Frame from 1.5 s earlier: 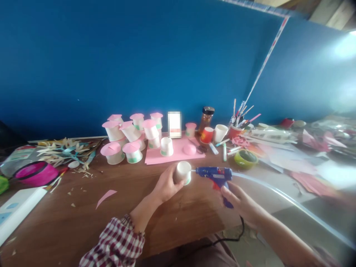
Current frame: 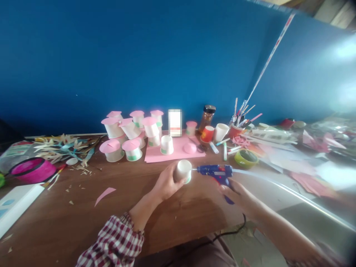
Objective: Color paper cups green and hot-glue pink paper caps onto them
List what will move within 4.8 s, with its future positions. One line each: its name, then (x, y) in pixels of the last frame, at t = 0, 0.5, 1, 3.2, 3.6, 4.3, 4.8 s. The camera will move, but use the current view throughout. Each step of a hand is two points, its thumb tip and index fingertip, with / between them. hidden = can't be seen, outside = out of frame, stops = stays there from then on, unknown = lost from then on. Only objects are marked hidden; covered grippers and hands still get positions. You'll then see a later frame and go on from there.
blue hot glue gun: (219, 174) (219, 174) (217, 174) hidden (247, 159) stops
pink paper cap: (190, 148) (190, 148) (190, 148) (190, 148) (190, 148) (189, 148) (187, 159)
right hand: (219, 186)/(223, 192) (219, 185)/(223, 192) (217, 186)/(220, 192) (237, 146)/(235, 143) (187, 152)/(188, 140) (191, 148)/(191, 143) (189, 163)/(186, 153)

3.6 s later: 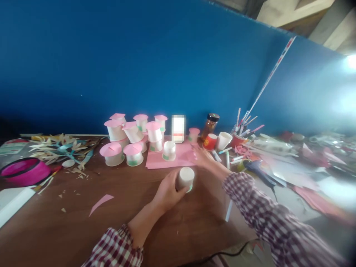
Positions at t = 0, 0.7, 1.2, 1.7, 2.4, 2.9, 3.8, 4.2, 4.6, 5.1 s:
pink paper cap: (191, 156) (191, 155) (192, 168) (187, 177) stops
left hand: (187, 187)/(184, 170) (187, 187)/(184, 170) (187, 187)/(185, 170) (190, 186)/(186, 171) (189, 186)/(186, 170) (189, 186)/(185, 169) (189, 187)/(182, 166) (188, 187)/(180, 162) (187, 187)/(181, 167) (188, 186)/(184, 168)
right hand: (190, 159)/(191, 147) (194, 156)/(194, 150) (194, 172)/(191, 161) (191, 177)/(185, 170) (193, 177)/(186, 170) (192, 178)/(187, 169) (192, 178)/(187, 168) (191, 179)/(188, 171) (191, 179)/(187, 170) (191, 180)/(187, 165)

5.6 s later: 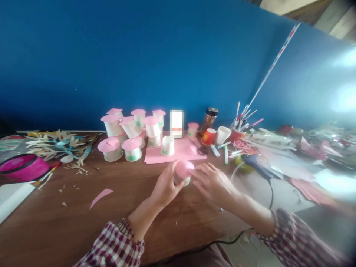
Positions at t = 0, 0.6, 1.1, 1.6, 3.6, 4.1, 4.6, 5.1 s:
white paper cup with green mark: (182, 178) (182, 177) (182, 177) (166, 160) (100, 171) (103, 168) stops
pink paper cap: (184, 168) (184, 168) (184, 167) (164, 152) (96, 161) stops
left hand: (185, 180)/(180, 161) (186, 179)/(178, 159) (186, 179)/(176, 157) (168, 164)/(153, 147) (113, 168)/(77, 151) (182, 175)/(177, 159) (172, 154)/(160, 142) (169, 147)/(162, 141)
right hand: (197, 181)/(189, 172) (198, 179)/(191, 174) (197, 180)/(190, 177) (203, 232)/(190, 218) (220, 250)/(206, 229) (202, 162)/(199, 158) (194, 153)/(190, 150) unknown

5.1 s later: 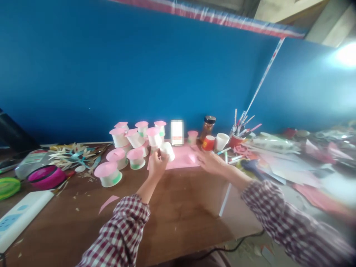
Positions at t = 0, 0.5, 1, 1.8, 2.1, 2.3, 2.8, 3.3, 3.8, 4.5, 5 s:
white paper cup with green mark: (167, 152) (171, 161) (169, 162) (164, 163) (166, 163) (167, 164) (168, 164) (179, 173) (180, 173) (185, 177) (187, 178)
white paper cup: hidden (180, 166) (177, 167) (183, 146) (175, 155) stops
left hand: (169, 155)/(162, 150) (175, 164)/(172, 161) (172, 165)/(170, 163) (170, 166)/(161, 157) (173, 168)/(164, 159) (173, 168)/(165, 159) (174, 169)/(166, 160) (183, 177)/(177, 166) (183, 177)/(177, 166) (186, 183)/(182, 168) (188, 186)/(183, 168)

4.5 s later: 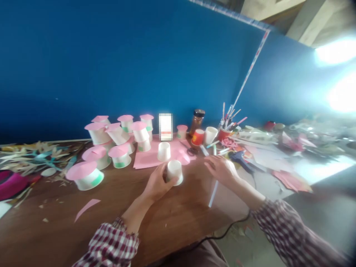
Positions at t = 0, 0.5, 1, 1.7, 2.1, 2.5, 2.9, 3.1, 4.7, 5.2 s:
blue hot glue gun: (240, 159) (240, 158) (241, 160) (208, 175) (203, 180) (199, 188) (200, 191) (197, 193) (209, 189) (242, 157)
right hand: (208, 162)/(205, 159) (241, 164)/(246, 162) (244, 170)/(242, 170) (215, 181)/(203, 185) (207, 190)/(207, 197) (203, 200)/(199, 188) (207, 202)/(201, 190) (205, 204)/(199, 190) (216, 200)/(209, 186) (243, 162)/(245, 153)

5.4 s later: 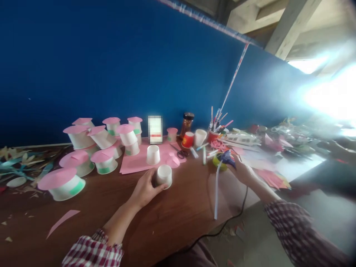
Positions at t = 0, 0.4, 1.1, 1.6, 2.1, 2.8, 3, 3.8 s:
pink paper cap: (173, 161) (173, 161) (173, 159) (166, 168) (163, 172) stops
left hand: (167, 184)/(162, 168) (166, 184)/(163, 170) (166, 185)/(163, 170) (167, 186)/(163, 171) (167, 185)/(163, 170) (167, 185)/(159, 161) stops
right hand: (229, 163)/(232, 154) (204, 159)/(202, 153) (180, 159)/(179, 161) (177, 164)/(178, 167) (172, 169)/(175, 171) (170, 169)/(174, 172) (168, 169)/(173, 172) (176, 176)/(172, 173)

